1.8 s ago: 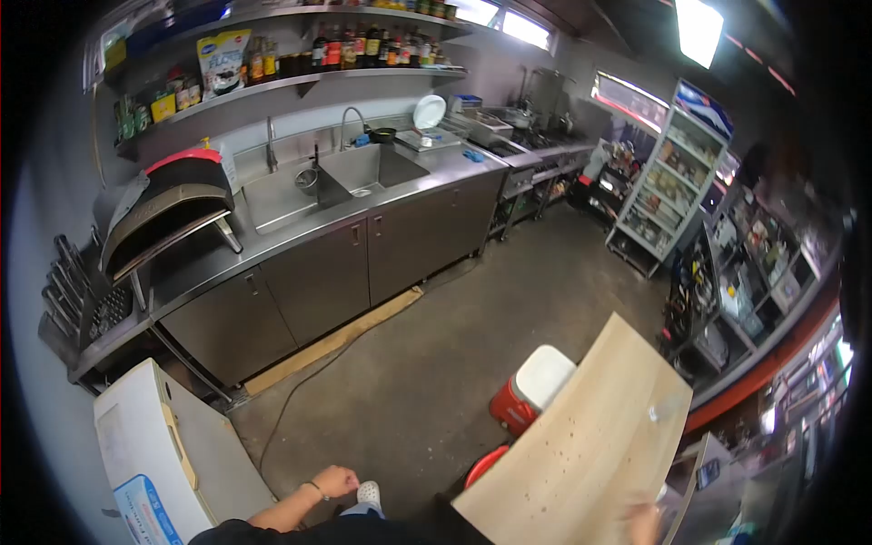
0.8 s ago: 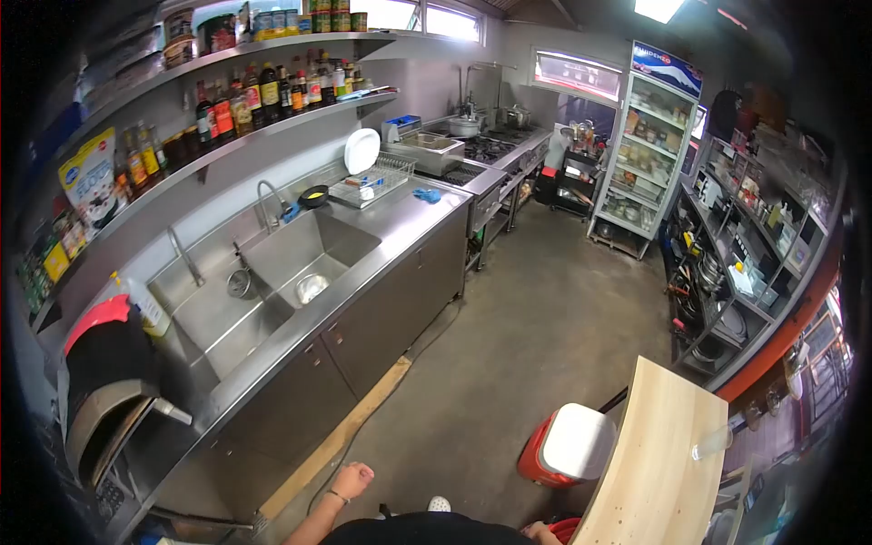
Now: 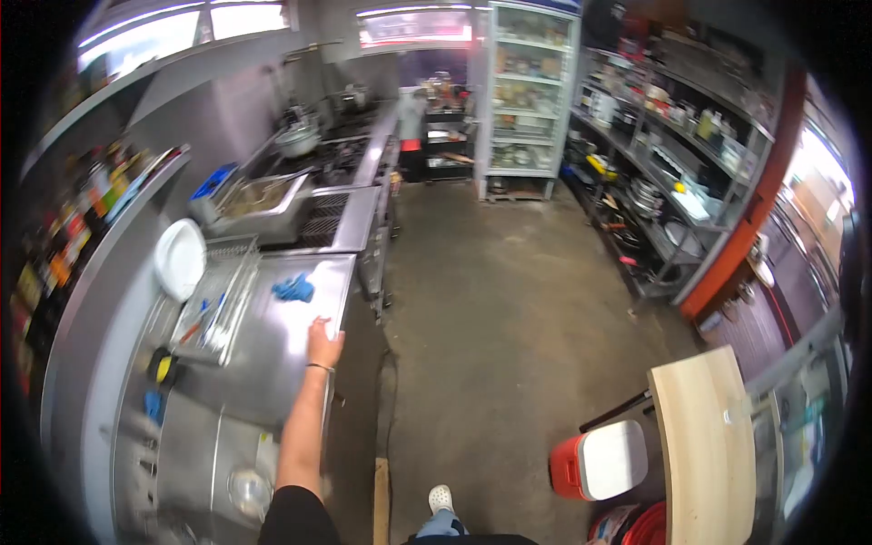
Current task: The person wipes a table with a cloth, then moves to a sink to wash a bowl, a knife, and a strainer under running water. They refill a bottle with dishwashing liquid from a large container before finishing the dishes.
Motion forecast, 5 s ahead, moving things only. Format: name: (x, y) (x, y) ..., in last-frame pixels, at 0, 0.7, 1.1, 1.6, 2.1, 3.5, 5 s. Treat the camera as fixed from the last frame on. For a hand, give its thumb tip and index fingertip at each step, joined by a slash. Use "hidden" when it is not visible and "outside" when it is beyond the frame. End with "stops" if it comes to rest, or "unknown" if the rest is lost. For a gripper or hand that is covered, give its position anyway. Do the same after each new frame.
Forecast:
blue cleaning cloth: (293, 289) (328, 296) (601, 425) (710, 516) (715, 504) (694, 438) outside
left hand: (335, 320)/(323, 306) (348, 298)/(342, 293) (583, 415)/(577, 418) (707, 486)/(707, 479) (553, 453)/(550, 444) (502, 465)/(497, 463) (519, 457)/(516, 453)
right hand: (581, 544)/(581, 544) (562, 502)/(561, 501) (614, 456)/(621, 448) (713, 528)/(718, 524) (706, 487)/(716, 493) (679, 444)/(691, 432) outside

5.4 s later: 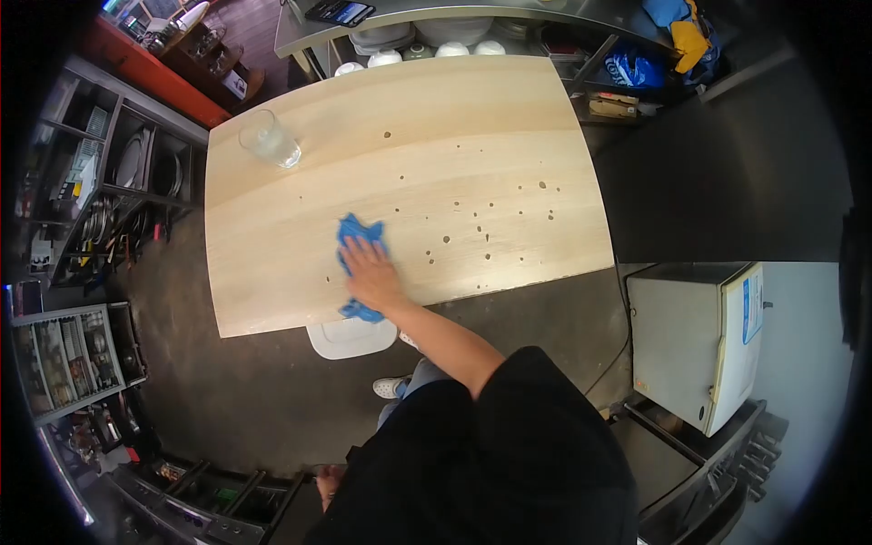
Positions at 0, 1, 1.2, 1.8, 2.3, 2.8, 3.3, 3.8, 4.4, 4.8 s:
blue cleaning cloth: (361, 259) (258, 314) (257, 405) (376, 532) outside outside outside outside outside outside
left hand: (330, 461)/(328, 459) (362, 478)/(360, 476) (404, 495)/(403, 493) (482, 509)/(484, 505) outside outside outside outside stops
right hand: (364, 271)/(359, 241) (256, 335)/(242, 316) (237, 402)/(238, 407) outside outside outside outside outside outside outside

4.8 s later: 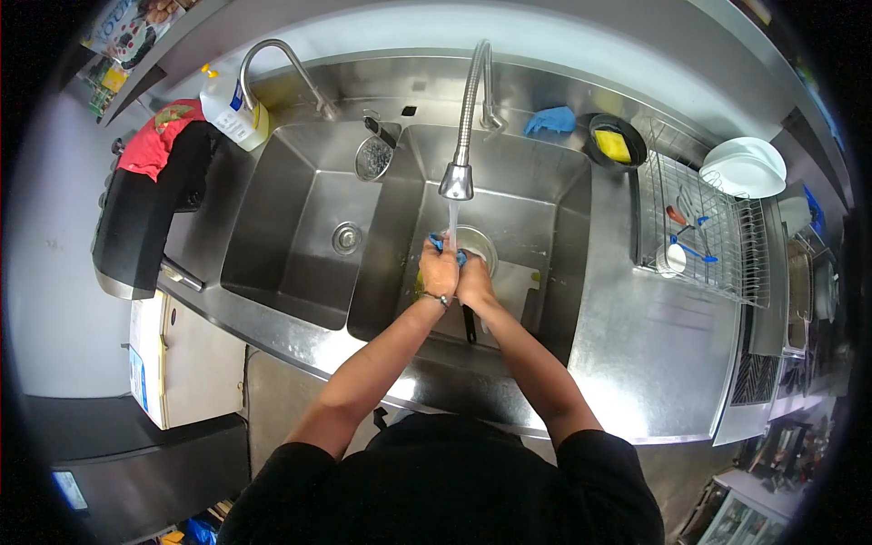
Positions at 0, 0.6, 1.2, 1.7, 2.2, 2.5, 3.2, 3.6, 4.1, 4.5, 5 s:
blue cleaning cloth: (448, 253) (460, 252) (522, 190) (519, 114) (528, 116) stops
yellow sponge: (612, 144) (612, 144) (612, 144) (612, 144) (607, 142) (606, 129) (459, 278) (463, 272) (463, 289) (467, 273) (467, 273)
left hand: (449, 227)/(449, 240) (463, 235)/(459, 240) (449, 272)/(452, 273) (440, 283)/(444, 282) (446, 280)/(427, 268) (441, 274)/(427, 259) (459, 279)/(445, 289) (454, 285)/(444, 291) (298, 172)/(300, 172) (229, 83)/(212, 83) (210, 96)/(196, 101)
right hand: (449, 261)/(455, 254) (450, 263)/(456, 252) (523, 200)/(536, 180) (533, 116)/(532, 100) (602, 137)/(619, 128) (603, 120)/(607, 112) (464, 269)/(470, 268) (462, 271)/(465, 259) (446, 280)/(457, 262) (452, 288)/(461, 280) (443, 309)/(448, 298)

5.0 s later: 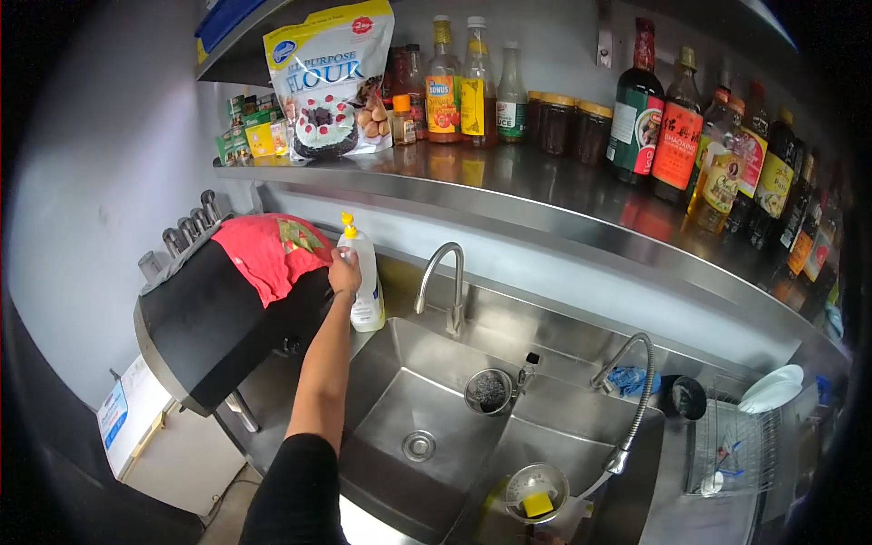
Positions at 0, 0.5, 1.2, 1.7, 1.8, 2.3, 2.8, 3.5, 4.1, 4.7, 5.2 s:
large dishwashing liquid jug: (360, 283) (408, 465) outside outside outside outside outside (653, 450) (643, 420) (646, 417) (639, 415)
yellow pump cap with tube: (349, 225) (419, 411) outside outside outside hidden (741, 509) (641, 489) (645, 472) stops
left hand: (359, 254)/(339, 247) (397, 450)/(372, 455) outside outside outside outside outside (715, 402)/(709, 391) (714, 385)/(709, 376) (713, 380)/(707, 367) unknown
right hand: (533, 537)/(536, 527) (526, 524)/(533, 503) outside/(614, 542) outside/(676, 537) outside/(684, 543) (750, 528)/(759, 513) (726, 507)/(731, 501) (649, 479)/(640, 472) (653, 463)/(645, 460) stops

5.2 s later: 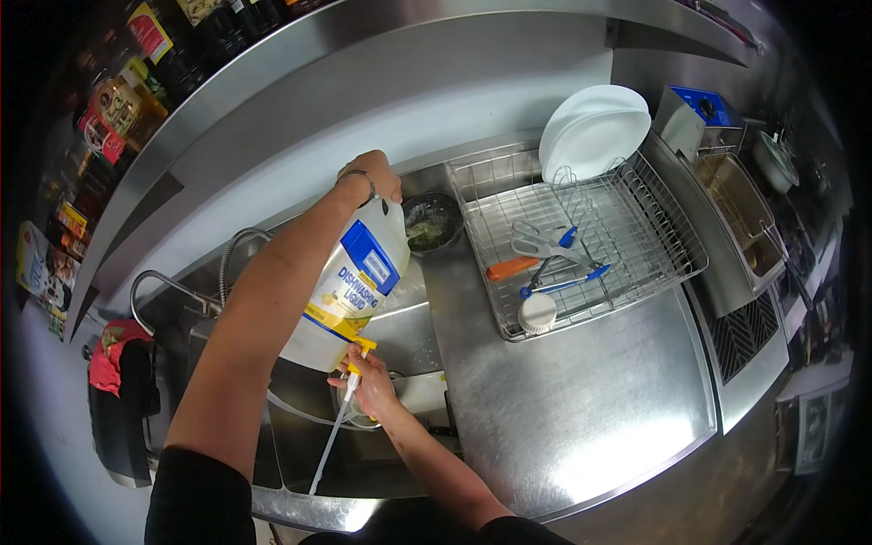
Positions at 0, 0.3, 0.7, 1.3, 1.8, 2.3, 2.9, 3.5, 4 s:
large dishwashing liquid jug: (349, 286) (347, 288) (348, 289) (334, 301) (320, 443) (299, 494) (212, 477) (189, 441) (194, 429)
yellow pump cap with tube: (360, 353) (363, 353) (368, 353) (390, 349) (585, 288) (713, 475) (262, 398) (222, 377) (227, 376)
right hand: (354, 342)/(346, 347) (353, 345)/(344, 347) (354, 344)/(345, 345) (370, 349)/(365, 348) (494, 354)/(477, 336) unknown

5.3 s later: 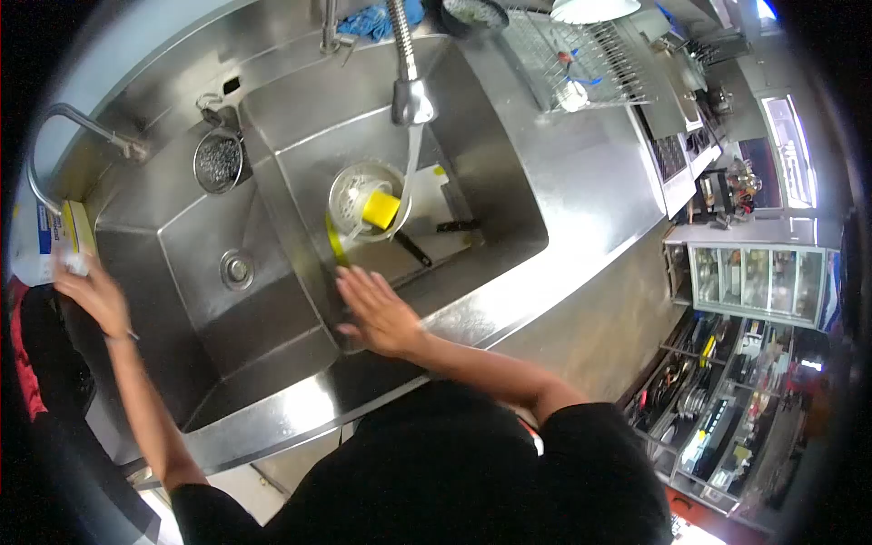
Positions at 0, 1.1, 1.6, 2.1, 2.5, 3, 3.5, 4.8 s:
yellow sponge: (380, 208) (380, 208) (379, 202) (379, 196) (378, 191) (446, 60) (466, 6) (415, 188)
clear plastic bowl: (369, 202) (369, 202) (369, 202) (365, 208) (377, 196) (382, 203) (399, 224) (397, 208)
left hand: (86, 244)/(61, 246) (363, 330)/(328, 321) (383, 248)/(373, 235) (358, 239)/(346, 239) (389, 216)/(392, 220) (389, 234)/(391, 237) (395, 245)/(368, 235) (396, 229)/(402, 230)
right hand: (346, 321)/(348, 275) (480, 4)/(479, 3) (365, 197)/(360, 188) (374, 194)/(370, 181) (384, 194)/(374, 181) (449, 65)/(444, 38) (463, 9)/outside (408, 171)/(400, 182)

